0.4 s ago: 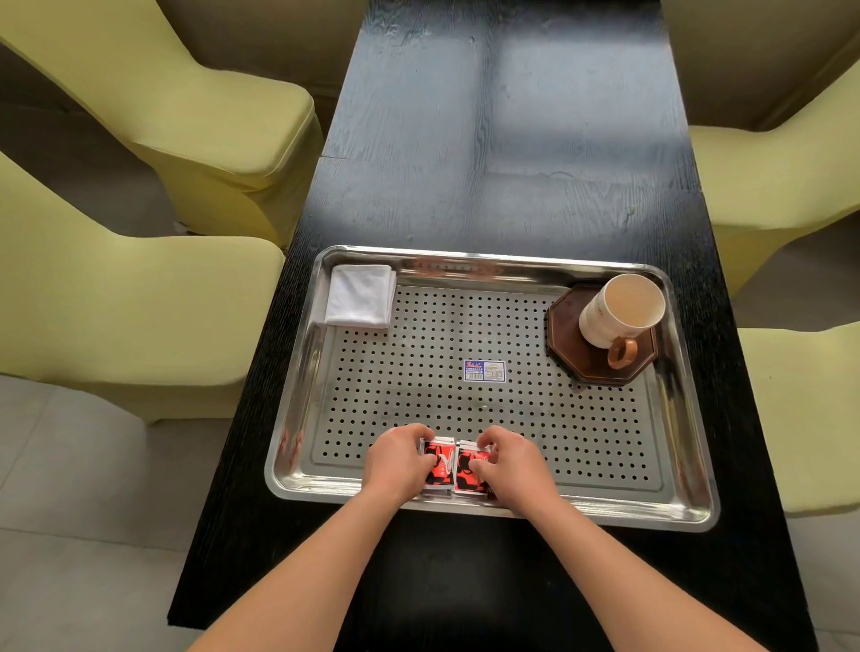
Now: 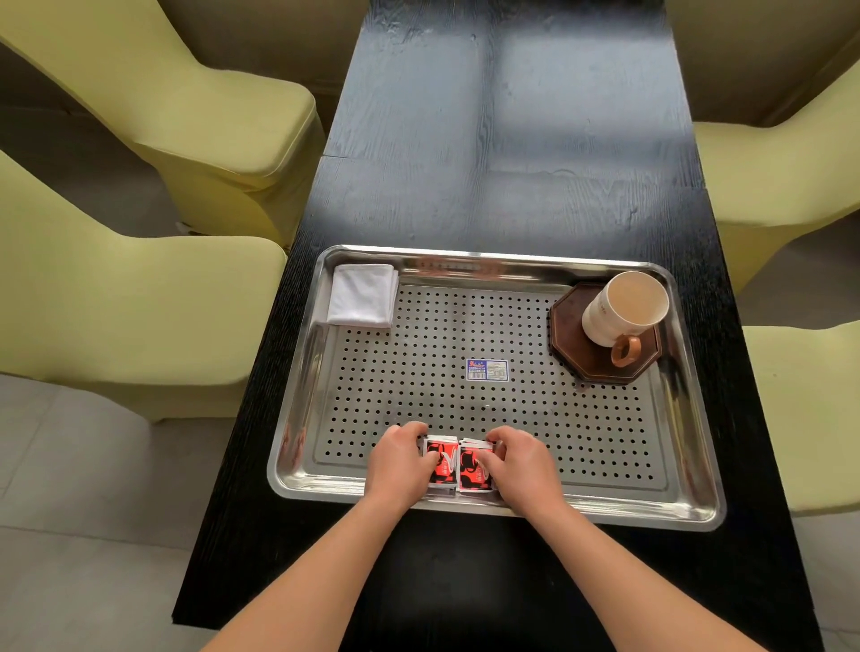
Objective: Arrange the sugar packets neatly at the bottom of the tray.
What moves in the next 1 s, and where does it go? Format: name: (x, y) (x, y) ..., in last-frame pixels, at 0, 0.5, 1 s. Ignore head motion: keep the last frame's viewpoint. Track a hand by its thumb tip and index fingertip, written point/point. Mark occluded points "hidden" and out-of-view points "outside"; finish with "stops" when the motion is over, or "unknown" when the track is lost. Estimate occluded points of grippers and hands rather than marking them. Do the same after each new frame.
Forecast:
left hand: (434, 445)/(424, 419) (432, 446)/(421, 420) (417, 456)/(425, 454)

